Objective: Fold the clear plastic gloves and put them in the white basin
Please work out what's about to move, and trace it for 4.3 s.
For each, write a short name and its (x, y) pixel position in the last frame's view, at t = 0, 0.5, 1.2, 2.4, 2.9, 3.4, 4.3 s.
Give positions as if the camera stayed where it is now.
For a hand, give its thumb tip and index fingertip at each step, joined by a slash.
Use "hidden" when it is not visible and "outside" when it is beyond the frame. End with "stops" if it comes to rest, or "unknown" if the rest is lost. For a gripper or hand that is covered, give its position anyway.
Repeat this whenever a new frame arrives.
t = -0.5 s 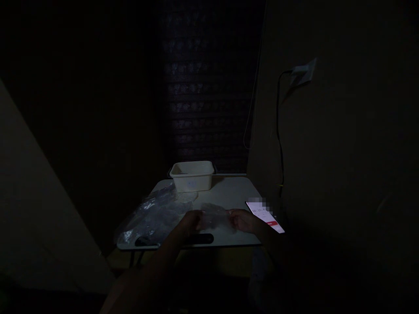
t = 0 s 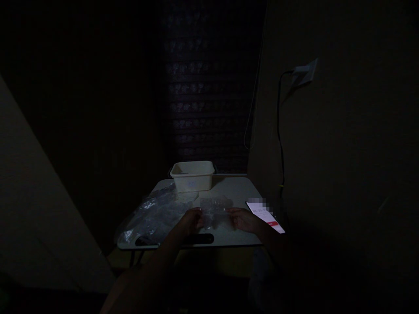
left hand: (202, 216)/(203, 212) (203, 209)/(203, 208) (213, 225)/(210, 214) (216, 226)/(210, 214) (215, 227)/(209, 214) (215, 223)/(212, 214) (215, 227)/(212, 216)

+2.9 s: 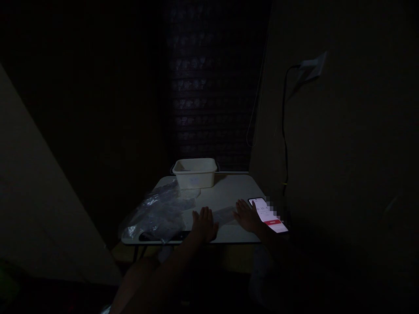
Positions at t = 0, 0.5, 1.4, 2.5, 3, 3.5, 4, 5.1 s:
clear plastic glove: (223, 216) (221, 216) (224, 215) (215, 212) (218, 207) (221, 213) (222, 213) (223, 220)
left hand: (218, 224)/(212, 212) (217, 220)/(215, 211) (217, 224)/(215, 213) (207, 206)/(210, 215) (212, 213)/(216, 206) (218, 212)/(220, 212) (217, 213)/(219, 212) unknown
right hand: (233, 214)/(234, 205) (224, 212)/(222, 203) (233, 212)/(234, 204) (223, 219)/(220, 219) (229, 209)/(225, 208) (225, 212)/(221, 211) (227, 214)/(227, 214) (234, 210)/(228, 208)

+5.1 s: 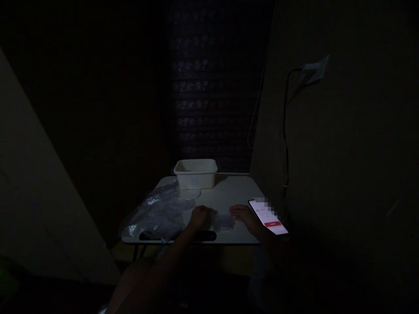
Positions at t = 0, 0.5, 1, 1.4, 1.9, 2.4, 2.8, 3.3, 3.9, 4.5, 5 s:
right hand: (234, 211)/(229, 209) (221, 228)/(217, 216) (220, 229)/(217, 218) unknown

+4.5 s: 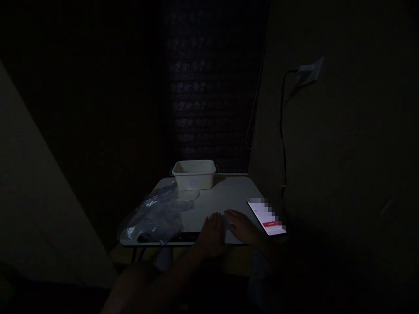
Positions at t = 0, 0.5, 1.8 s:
right hand: (230, 225)/(223, 214) (219, 230)/(215, 219) (218, 229)/(216, 217)

